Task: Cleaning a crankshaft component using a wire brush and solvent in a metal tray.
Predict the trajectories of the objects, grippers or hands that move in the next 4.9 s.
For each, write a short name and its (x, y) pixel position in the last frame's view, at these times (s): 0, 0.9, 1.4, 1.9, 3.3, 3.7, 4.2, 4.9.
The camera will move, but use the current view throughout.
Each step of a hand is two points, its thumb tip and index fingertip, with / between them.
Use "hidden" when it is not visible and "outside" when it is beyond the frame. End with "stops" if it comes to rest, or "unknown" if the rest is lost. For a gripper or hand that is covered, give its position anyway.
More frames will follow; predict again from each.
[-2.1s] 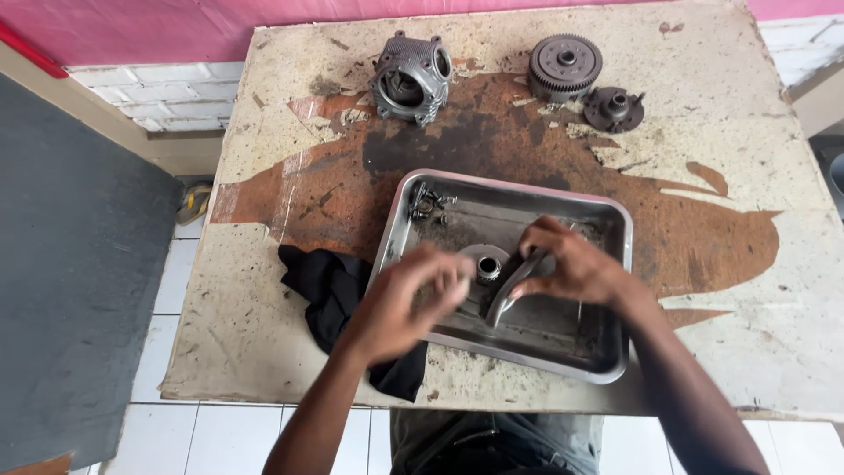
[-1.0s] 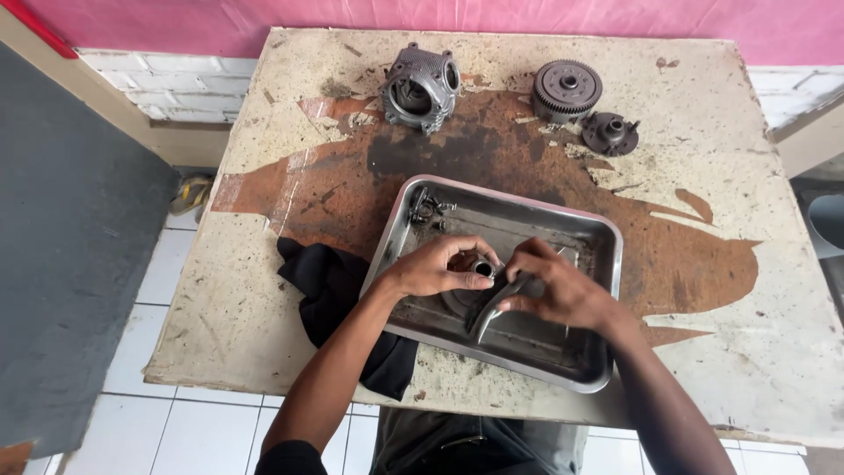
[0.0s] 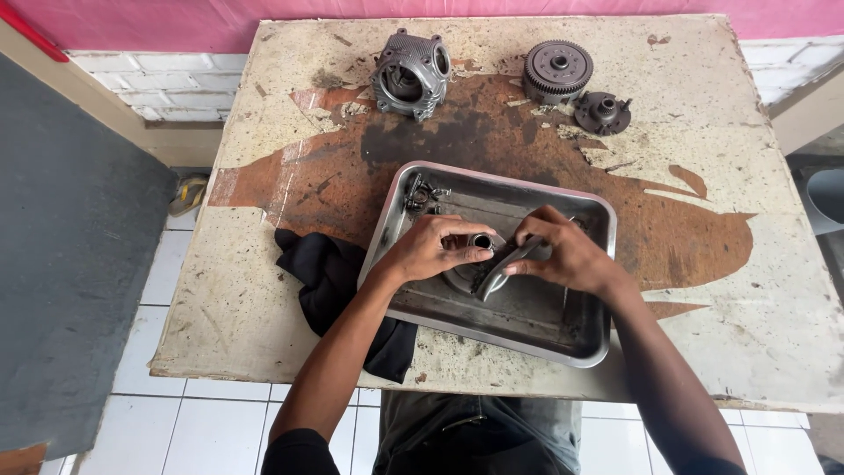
grey scrub brush with dark bristles: (506, 264) (504, 272) (504, 277) (517, 261) (503, 279) (504, 279) (524, 249) (521, 253)
right hand: (508, 276)/(519, 248) (502, 281)/(514, 250) (500, 287)/(514, 254) (513, 277)/(525, 243) (503, 295)/(508, 236) (502, 297)/(507, 244) (518, 275)/(529, 226) (515, 272)/(522, 225)

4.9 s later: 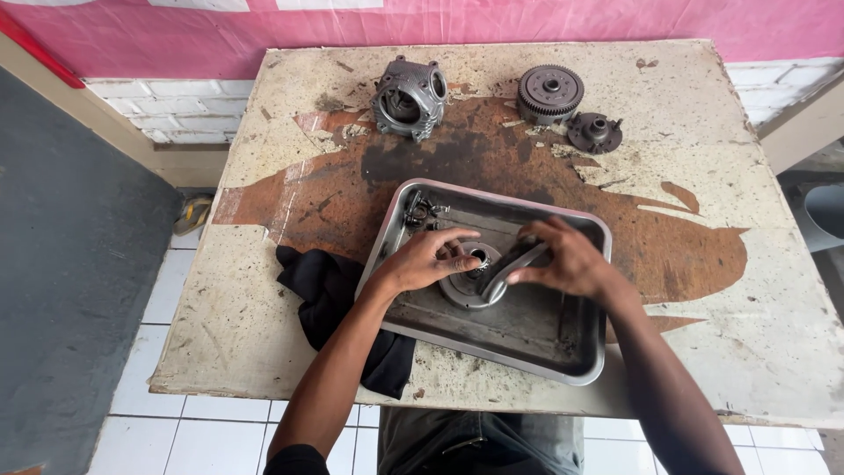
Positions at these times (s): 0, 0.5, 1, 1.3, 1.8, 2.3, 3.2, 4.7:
grey scrub brush with dark bristles: (513, 265) (509, 272) (493, 287) (496, 285) (503, 276) (514, 264) (495, 283) (506, 270)
right hand: (507, 284)/(513, 238) (505, 285)/(510, 241) (492, 301)/(493, 255) (494, 295)/(500, 249) (499, 292)/(502, 247) (505, 280)/(516, 239) (492, 295)/(498, 251) (499, 291)/(504, 246)

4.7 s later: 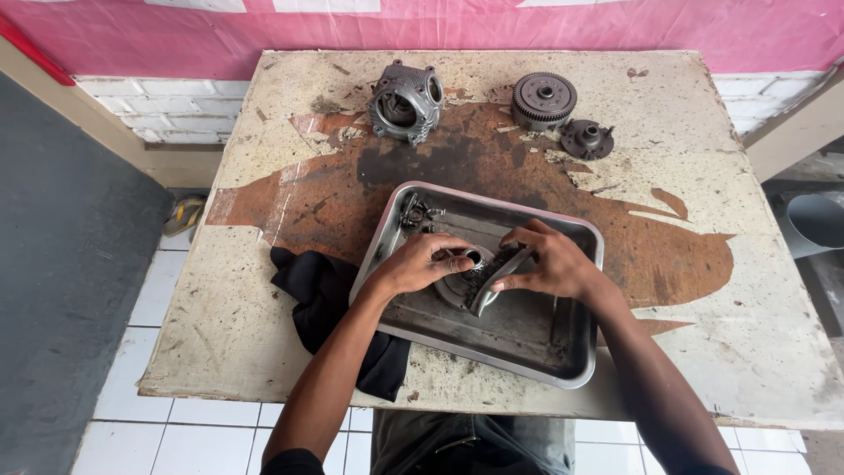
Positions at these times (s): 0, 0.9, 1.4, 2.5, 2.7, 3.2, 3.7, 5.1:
grey scrub brush with dark bristles: (500, 272) (497, 280) (488, 288) (487, 286) (510, 259) (507, 263) (495, 279) (510, 264)
right hand: (493, 292)/(498, 248) (489, 291)/(494, 248) (487, 300)/(488, 254) (486, 297)/(484, 256) (506, 276)/(505, 235) (504, 280)/(502, 238) (493, 290)/(489, 247) (503, 279)/(503, 236)

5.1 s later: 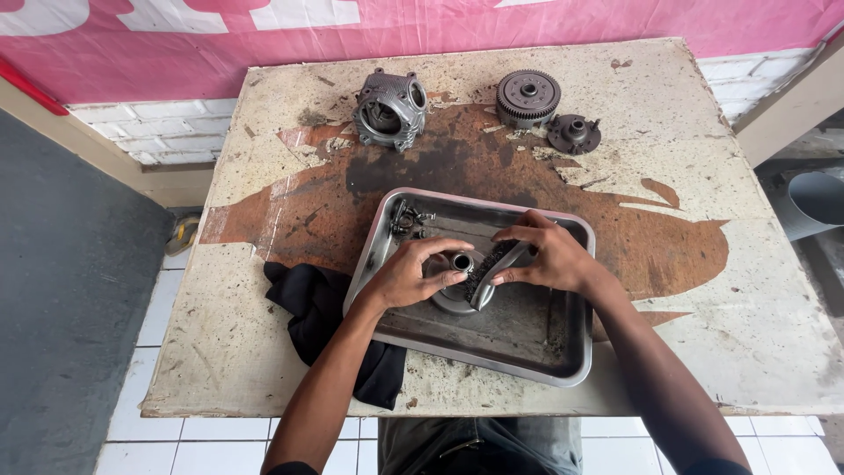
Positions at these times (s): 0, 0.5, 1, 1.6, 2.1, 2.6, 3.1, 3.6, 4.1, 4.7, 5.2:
grey scrub brush with dark bristles: (501, 264) (514, 241) (514, 245) (492, 258) (479, 265) (500, 244) (506, 241) (479, 265) (488, 258) stops
left hand: (466, 277)/(472, 248) (461, 266)/(464, 246) (461, 250)/(458, 242) (458, 244)/(456, 241) (454, 245)/(449, 242) (452, 246)/(447, 241) (456, 247)/(451, 243) (457, 246)/(451, 244) (459, 247)/(451, 246) (457, 244)/(451, 243) (456, 240)/(449, 241)
right hand: (495, 280)/(493, 236) (512, 255)/(520, 216) (507, 261)/(516, 220) (489, 269)/(497, 227) (478, 274)/(483, 240) (497, 257)/(505, 227) (503, 250)/(512, 223) (481, 270)/(487, 236) stops

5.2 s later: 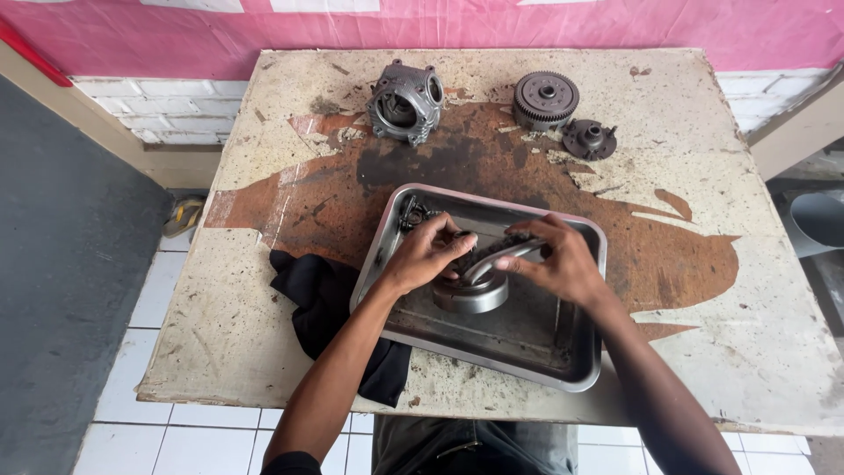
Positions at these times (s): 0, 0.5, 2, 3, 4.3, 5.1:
grey scrub brush with dark bristles: (504, 253) (483, 272) (492, 266) (506, 257) (503, 266) (509, 246)
right hand: (497, 267)/(506, 235) (486, 274)/(496, 240) (489, 273)/(499, 238) (501, 271)/(508, 235) (502, 278)/(513, 241) (503, 262)/(522, 229)

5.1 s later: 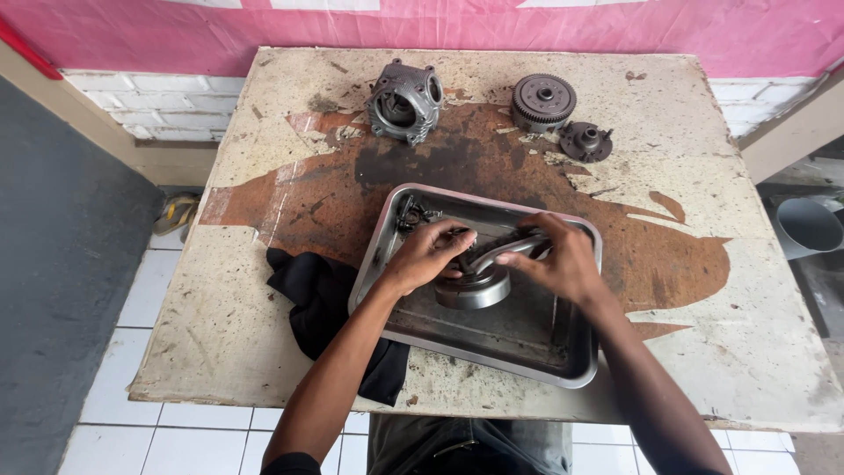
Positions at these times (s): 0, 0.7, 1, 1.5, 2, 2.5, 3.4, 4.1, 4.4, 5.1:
grey scrub brush with dark bristles: (508, 247) (511, 248) (510, 247) (493, 261) (501, 258) (511, 248) (499, 269) (545, 257) (527, 284) (525, 253)
left hand: (474, 234)/(475, 231) (476, 236)/(475, 233) (476, 238)/(475, 235) (477, 240)/(476, 237) (477, 242)/(477, 238) (479, 241)/(477, 236) (484, 249)/(482, 242) (488, 254)/(487, 243) (481, 244)/(481, 238) (473, 234)/(475, 230)
right hand: (502, 262)/(521, 230) (504, 265)/(520, 232) (501, 265)/(518, 233) (490, 271)/(510, 237) (495, 274)/(512, 239) (502, 267)/(516, 235) (495, 276)/(511, 247) (547, 228)/(543, 226) (510, 260)/(515, 237) (522, 253)/(523, 219)

